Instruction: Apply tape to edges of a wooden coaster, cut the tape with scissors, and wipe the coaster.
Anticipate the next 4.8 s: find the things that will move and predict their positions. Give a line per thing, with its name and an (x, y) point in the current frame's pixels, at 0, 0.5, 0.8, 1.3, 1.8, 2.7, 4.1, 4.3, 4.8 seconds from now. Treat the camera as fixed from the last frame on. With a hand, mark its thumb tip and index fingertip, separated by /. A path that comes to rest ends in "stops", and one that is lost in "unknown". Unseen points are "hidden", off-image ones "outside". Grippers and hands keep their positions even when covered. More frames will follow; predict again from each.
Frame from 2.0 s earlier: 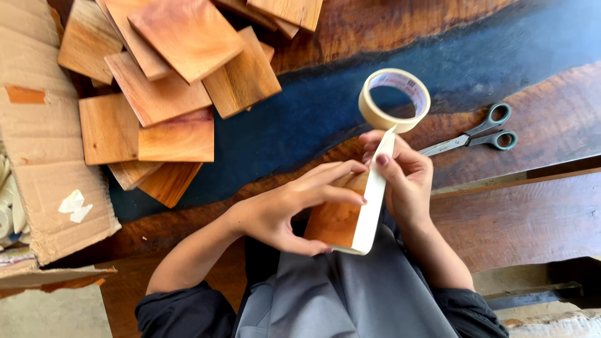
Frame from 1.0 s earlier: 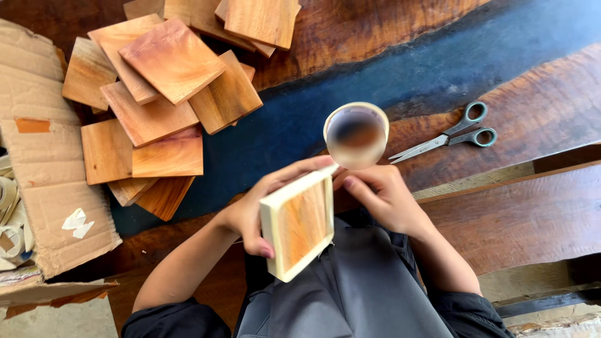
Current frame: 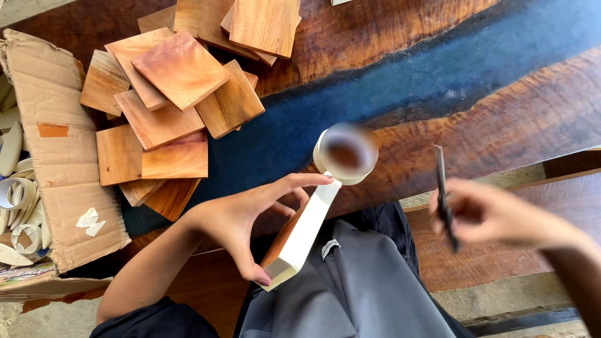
wooden coaster with taped edges: (296, 237) (281, 244) (275, 245) (273, 243) (270, 244) (241, 242) (226, 95) (250, 73) outside
roll of masking tape: (346, 153) (342, 158) (340, 163) (339, 165) (337, 166) (363, 85) stops
scissors with dark handles: (444, 202) (366, 248) (356, 246) (353, 242) (354, 237) (391, 155) (410, 106) stops
left hand: (270, 284)/(329, 183) (253, 281)/(322, 188) (248, 282)/(318, 191) (248, 280)/(314, 187) (246, 277)/(314, 186) (207, 262)/(279, 171) (270, 154)/(72, 17) (273, 110)/outside (259, 47)/outside
right hand: (445, 234)/(431, 215) (381, 292)/(368, 265) (371, 290)/(356, 261) (360, 289)/(358, 256) (358, 280)/(364, 254) (417, 175)/(413, 165) outside outside outside

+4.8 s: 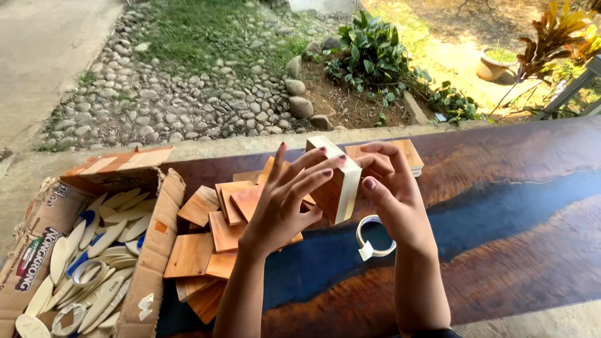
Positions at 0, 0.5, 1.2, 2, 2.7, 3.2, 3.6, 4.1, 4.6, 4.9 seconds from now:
wooden coaster with taped edges: (332, 180) (334, 172) (347, 175) (338, 174) (324, 180) (331, 194) (332, 196) (336, 200) (338, 200) (335, 192)
left hand: (329, 202)/(332, 170) (347, 206)/(354, 199) (353, 205)/(362, 205) (338, 194)/(350, 192) (330, 216)/(276, 145) (331, 226)/(302, 164) (333, 231)/(311, 160) (326, 236)/(329, 160) (332, 235)/(325, 165) (328, 221)/(316, 161)
right hand: (367, 180)/(365, 151) (365, 188)/(357, 154) (397, 170)/(393, 144) (374, 184)/(378, 155) (357, 163)/(358, 142) (357, 165)/(365, 153) (364, 160)/(360, 156) (348, 173)/(351, 162) (351, 180)/(363, 148) (362, 176)/(362, 156)

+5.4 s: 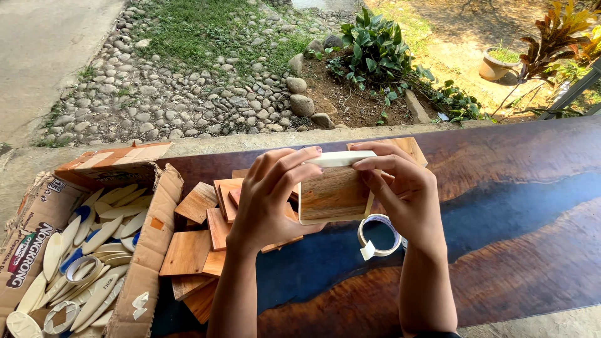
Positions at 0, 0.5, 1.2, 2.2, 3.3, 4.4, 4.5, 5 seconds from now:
wooden coaster with taped edges: (336, 188) (343, 197) (329, 179) (325, 168) (322, 169) (341, 184) (343, 183) (344, 177)
left hand: (327, 212)/(323, 171) (324, 214)/(345, 181) (325, 160)/(322, 148) (310, 153)/(302, 152) (319, 164)/(299, 152) (332, 184)/(336, 161) (332, 184)/(337, 162) (323, 177)/(320, 153)
right hand: (361, 172)/(353, 168) (360, 173)/(352, 163) (339, 164)/(329, 152) (344, 167)/(339, 143) (341, 169)/(351, 140) (344, 168)/(341, 172) (344, 169)/(342, 174) (355, 175)/(318, 167)

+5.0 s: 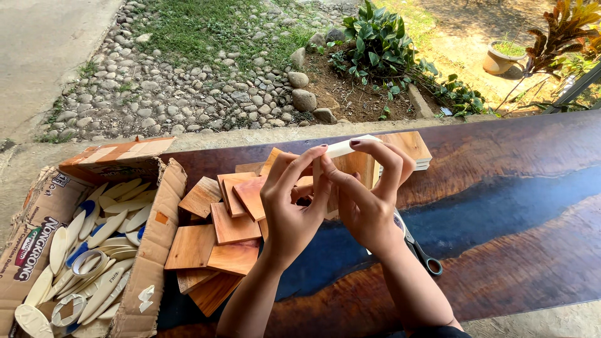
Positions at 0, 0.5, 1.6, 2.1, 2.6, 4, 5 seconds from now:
wooden coaster with taped edges: (347, 171) (355, 175) (348, 188) (346, 187) (339, 187) (337, 192) (334, 188)
left hand: (326, 171)/(323, 146) (339, 177)/(334, 153) (337, 176)/(353, 159) (335, 176)/(351, 160) (324, 172)/(333, 151) (323, 177)/(331, 155) (331, 173)/(329, 156)
right hand: (359, 169)/(321, 160) (377, 175)/(361, 168) (354, 175)/(347, 155) (347, 190)/(351, 136) (353, 166)/(345, 156) (352, 174)/(343, 160) (346, 180)/(339, 172)

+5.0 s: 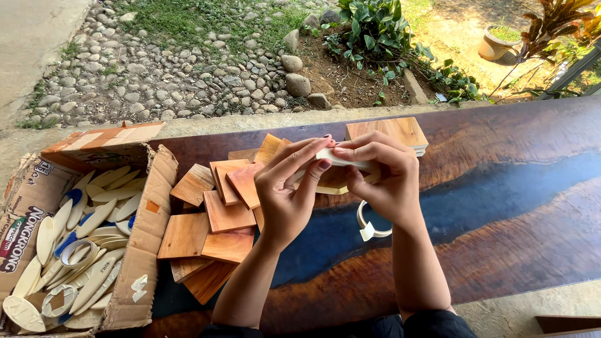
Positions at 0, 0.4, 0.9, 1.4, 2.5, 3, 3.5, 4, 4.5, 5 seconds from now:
wooden coaster with taped edges: (331, 173) (329, 176) (330, 171) (326, 139) (322, 129) (346, 132) (346, 132) (351, 142) (343, 129) (337, 125)
left hand: (328, 157)/(326, 140) (315, 162)/(313, 141) (316, 157)/(314, 142) (274, 149)/(268, 146) (340, 171)/(293, 148) (361, 181)/(321, 153) (357, 182)/(316, 152) (352, 192)/(316, 164) (348, 175)/(322, 144) (344, 169)/(315, 134)
right hand: (343, 165)/(336, 156) (346, 175)/(327, 162) (354, 169)/(329, 150) (355, 161)/(367, 105) (348, 170)/(359, 114) (359, 175)/(368, 131) (356, 172)/(368, 122) (382, 162)/(386, 162) (378, 135)/(371, 145) (376, 132)/(372, 106)

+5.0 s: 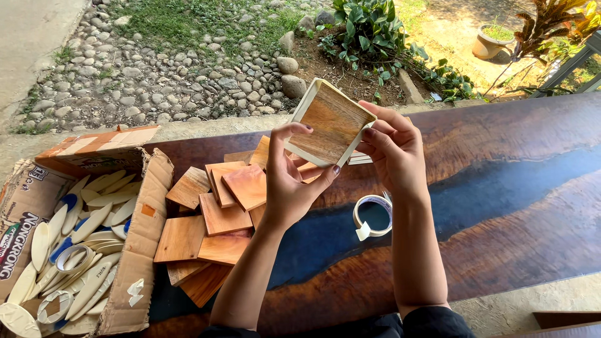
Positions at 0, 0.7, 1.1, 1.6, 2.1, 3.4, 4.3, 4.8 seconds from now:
wooden coaster with taped edges: (330, 125) (343, 140) (333, 165) (334, 168) (331, 172) (339, 162) (325, 166) (332, 162)
left hand: (338, 168)/(308, 134) (342, 165)/(321, 128) (307, 149)/(316, 136) (303, 153)/(311, 149) (300, 155)/(298, 130) (325, 158)/(319, 136) (309, 157)/(295, 130) (312, 160)/(297, 138)
right hand: (368, 132)/(364, 106) (385, 130)/(381, 116) (362, 140)/(355, 131) (362, 136)/(357, 131) (354, 150)/(362, 138) (336, 154)/(350, 127) (348, 163)/(348, 134) (369, 139)/(334, 140)

